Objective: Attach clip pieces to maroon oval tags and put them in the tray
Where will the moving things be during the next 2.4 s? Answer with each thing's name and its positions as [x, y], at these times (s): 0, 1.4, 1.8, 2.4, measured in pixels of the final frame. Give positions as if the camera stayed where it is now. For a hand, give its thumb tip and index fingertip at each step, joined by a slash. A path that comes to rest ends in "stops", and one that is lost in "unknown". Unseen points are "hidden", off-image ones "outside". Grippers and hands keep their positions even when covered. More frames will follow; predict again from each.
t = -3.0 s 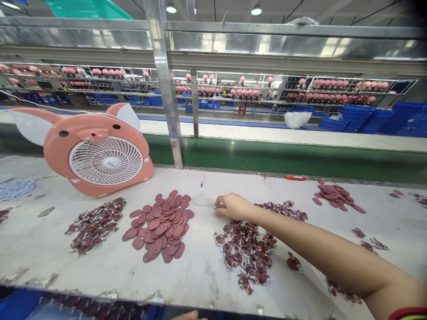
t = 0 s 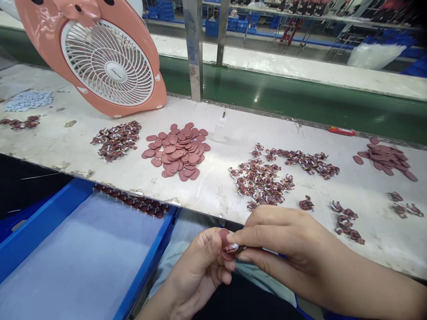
maroon oval tag: [227, 244] [232, 262] [232, 253] [228, 238]
small maroon and white clip piece: [234, 249] [243, 287] [243, 276] [235, 243]
left hand: [221, 233]/[228, 243] [231, 273]/[239, 264] [229, 256]/[239, 254] [220, 228]/[233, 237]
right hand: [244, 253]/[231, 255] [255, 286]/[238, 280] [253, 273]/[233, 267] [245, 256]/[228, 228]

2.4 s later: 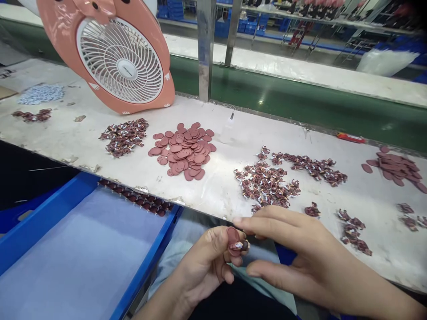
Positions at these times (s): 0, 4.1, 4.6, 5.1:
left hand: [226, 230]/[239, 240] [141, 209]/[138, 208] [136, 206]/[133, 205] [118, 207]/[116, 202]

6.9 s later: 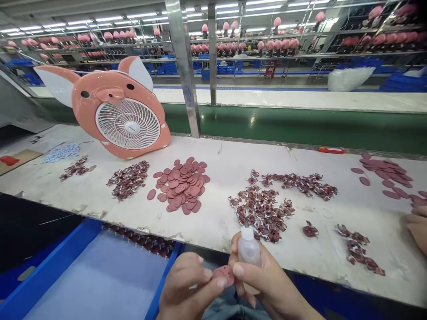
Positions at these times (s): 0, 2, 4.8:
translucent glue bottle: [249, 258] hidden outside
maroon oval tag: [223, 276] [215, 292] [215, 295]
left hand: [213, 275]/[221, 285] [210, 301]/[216, 272] [212, 305]/[215, 275]

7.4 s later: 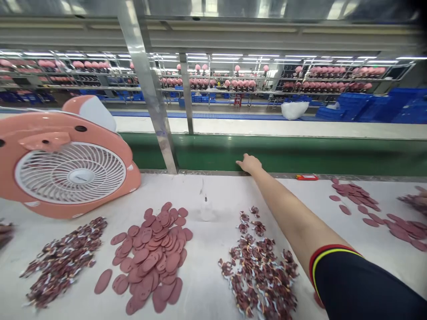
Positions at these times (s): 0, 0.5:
right hand: [236, 161]/[238, 158] [251, 164]/[250, 165]

